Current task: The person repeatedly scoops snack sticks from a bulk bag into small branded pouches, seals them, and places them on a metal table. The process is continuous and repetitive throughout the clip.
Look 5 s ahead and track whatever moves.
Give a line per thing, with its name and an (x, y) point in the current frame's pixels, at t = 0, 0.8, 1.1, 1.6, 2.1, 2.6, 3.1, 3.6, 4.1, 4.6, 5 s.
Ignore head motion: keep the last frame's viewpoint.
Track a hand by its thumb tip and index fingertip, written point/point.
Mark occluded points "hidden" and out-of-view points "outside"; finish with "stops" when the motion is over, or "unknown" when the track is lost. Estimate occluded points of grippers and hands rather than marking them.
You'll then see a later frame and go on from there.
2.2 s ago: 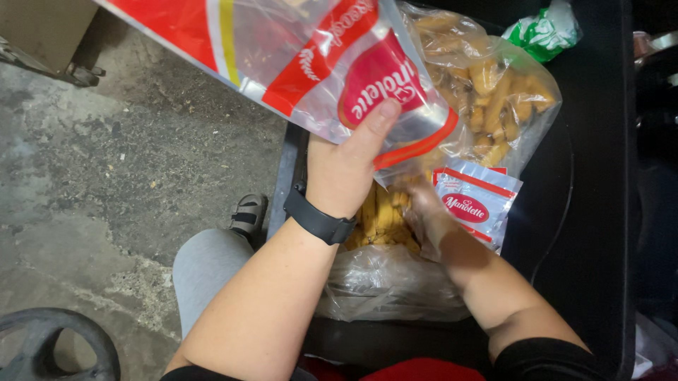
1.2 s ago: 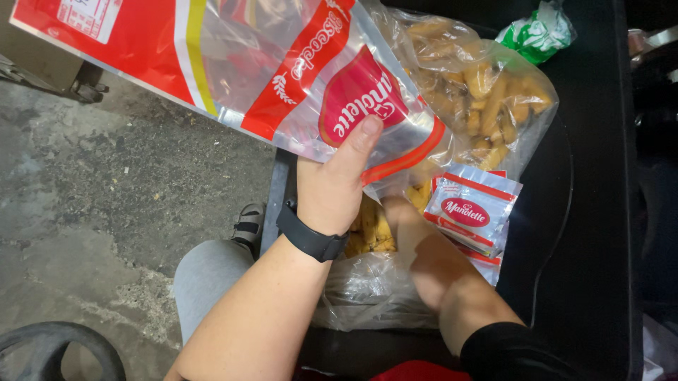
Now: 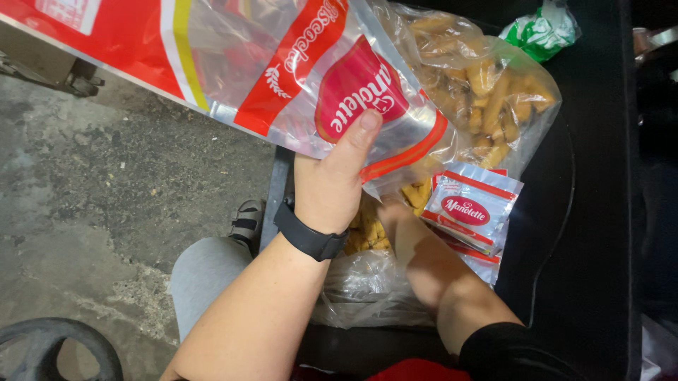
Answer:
red and clear Manolette pouch: (244, 58) (233, 55) (223, 39) (377, 56) (353, 69) (358, 70) (298, 74) (298, 61) (274, 76) (243, 45) (263, 68)
bunch of golden snack sticks: hidden hidden (418, 152) (423, 186) (406, 146) (382, 105) (294, 79) (280, 40) (258, 61) (213, 58) (236, 70)
left hand: (375, 120)/(365, 94) (359, 109)/(346, 83) (324, 86)/(322, 65) (373, 115)/(404, 103) (400, 151)/(406, 117) (407, 164)/(413, 122) (333, 108)/(353, 100) (310, 82)/(329, 77) (271, 90)/(296, 86) (224, 73)/(259, 37) (253, 97)/(283, 72)
right hand: (366, 180)/(368, 171) (366, 156)/(361, 148) (443, 156)/(386, 149) (462, 182)/(400, 178) (459, 143)/(412, 146) (418, 174)/(429, 133) (350, 160)/(357, 130) (339, 157)/(339, 127) (342, 158)/(330, 131) (380, 159)/(379, 149) (330, 207)/(333, 190)

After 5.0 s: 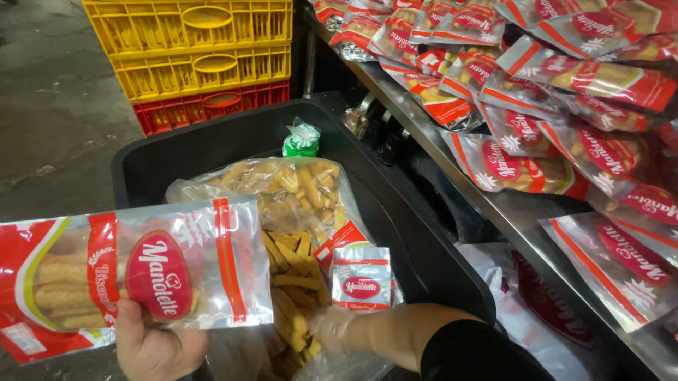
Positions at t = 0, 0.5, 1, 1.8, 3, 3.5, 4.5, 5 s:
red and clear Manolette pouch: (117, 273) (136, 263) (163, 249) (169, 253) (204, 244) (232, 239) (317, 278) (295, 310)
bunch of golden snack sticks: (90, 291) (107, 275) (134, 263) (142, 261) (185, 258) (214, 246) hidden hidden
golden snack stick: hidden hidden (333, 267) (315, 204) (289, 223) (232, 220) hidden hidden
left hand: (118, 301)/(139, 264) (141, 280)/(151, 246) (163, 266)/(174, 236) (163, 261)/(170, 237) (238, 272)/(214, 234) (257, 265)/(240, 239) (272, 294)/(221, 242) (290, 324)/(292, 290)
right hand: (266, 336)/(260, 320) (345, 338)/(332, 330) (342, 266)/(324, 253) (341, 201)/(331, 182) (326, 229)/(293, 206) (313, 200)/(301, 198) (328, 277)/(330, 277) (286, 303)/(290, 302)

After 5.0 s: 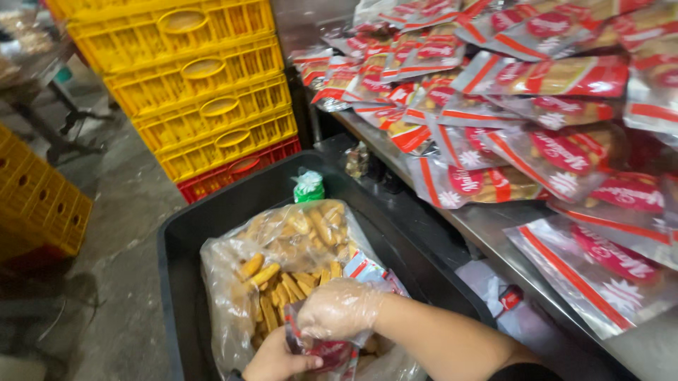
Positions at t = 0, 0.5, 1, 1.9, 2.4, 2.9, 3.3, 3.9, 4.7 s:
red and clear Manolette pouch: (323, 347) (262, 314) (271, 323) (282, 346) (299, 343) (312, 339) (314, 335) (313, 334) (254, 336)
left hand: (323, 363)/(324, 328) (277, 300)/(270, 266) (266, 293)/(267, 274) (260, 305)/(270, 315) (286, 308)/(291, 310) (300, 309)/(307, 302) (302, 311)/(301, 308) (298, 308)/(299, 305) (215, 293)/(215, 290)
right hand: (309, 340)/(314, 339) (304, 270)/(289, 246) (293, 301)/(290, 295) (315, 306)/(318, 299) (326, 309)/(329, 302) (323, 308)/(328, 301) (318, 307)/(323, 301) (304, 312)/(313, 308) (280, 324)/(287, 325)

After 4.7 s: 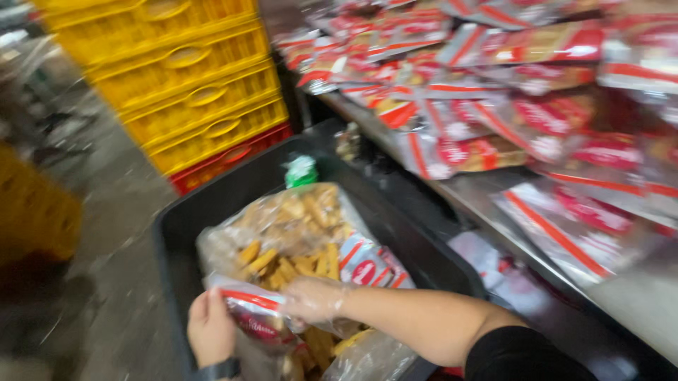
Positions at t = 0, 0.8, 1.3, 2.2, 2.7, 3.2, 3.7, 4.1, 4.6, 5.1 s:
red and clear Manolette pouch: (256, 317) outside hidden hidden hidden hidden hidden hidden hidden hidden
red and clear Manolette pouch: (366, 267) (366, 267) (366, 267) (357, 265) (327, 271) (303, 297) (290, 279) (301, 267) (286, 285) (285, 298)
left hand: (215, 282)/(215, 279) (238, 284)/(201, 271) (276, 304)/(252, 288) (316, 305)/(306, 289) (286, 271)/(296, 273) (318, 271)/(317, 271) (358, 271)/(353, 275) (351, 260)/(355, 265) (353, 276)/(351, 276) (341, 276)/(340, 283)
right hand: (282, 308)/(288, 308) (363, 184)/(368, 168) (359, 286)/(357, 271) (379, 280)/(382, 270) (347, 261)/(343, 257) (353, 318)/(341, 310) (345, 256)/(347, 275) (349, 255)/(346, 260) (348, 269)/(337, 265) (345, 281)/(344, 277)

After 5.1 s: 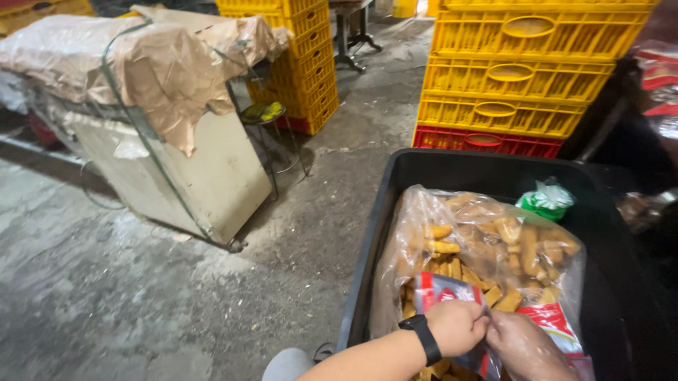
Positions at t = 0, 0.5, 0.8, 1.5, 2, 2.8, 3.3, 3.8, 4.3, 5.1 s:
red and clear Manolette pouch: (450, 296) (428, 280) (413, 300) (506, 315) (510, 328) (512, 303) (493, 277) (425, 201) (349, 200) (347, 205)
left hand: (488, 320)/(479, 323) (461, 297)/(458, 300) (473, 314)/(462, 319) (508, 377)/(497, 370) (472, 281)/(470, 257) (424, 262)/(424, 263) (402, 250)/(402, 252) (430, 271)/(414, 221) (408, 249)/(397, 227) (412, 254)/(405, 235)
right hand: (484, 326)/(484, 321) (469, 315)/(470, 296) (471, 300)/(456, 312) (466, 298)/(456, 293) (481, 316)/(467, 308) (575, 308)/(534, 310) (593, 307)/(565, 294) (534, 262)/(496, 245) (445, 360)/(439, 355) outside/(450, 378)

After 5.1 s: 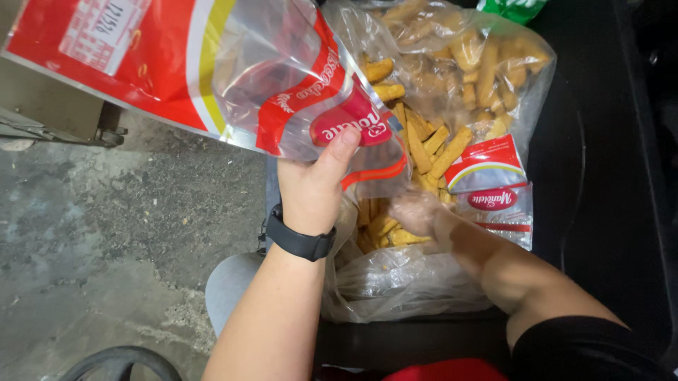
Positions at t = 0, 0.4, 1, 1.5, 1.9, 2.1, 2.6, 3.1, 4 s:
red and clear Manolette pouch: (233, 74) (234, 80) (245, 88) (280, 91) (290, 88) (285, 85) (248, 85) (309, 83) (337, 80)
bunch of golden snack sticks: hidden (380, 225) hidden hidden hidden hidden (396, 142) (373, 123) (341, 85)
left hand: (350, 133)/(334, 102) (349, 135)/(336, 108) (350, 141)/(342, 116) (360, 143)/(347, 111) (352, 135)/(345, 105) (340, 128)/(324, 97) (301, 105)/(302, 86) (382, 133)/(382, 107) (379, 138)/(385, 110)
right hand: (397, 218)/(394, 214) (393, 226)/(389, 208) (351, 179)/(362, 158) (352, 175)/(360, 150) (351, 185)/(365, 148) (355, 191)/(366, 151) (400, 193)/(408, 132) (384, 163)/(386, 115) (368, 161)/(358, 142)

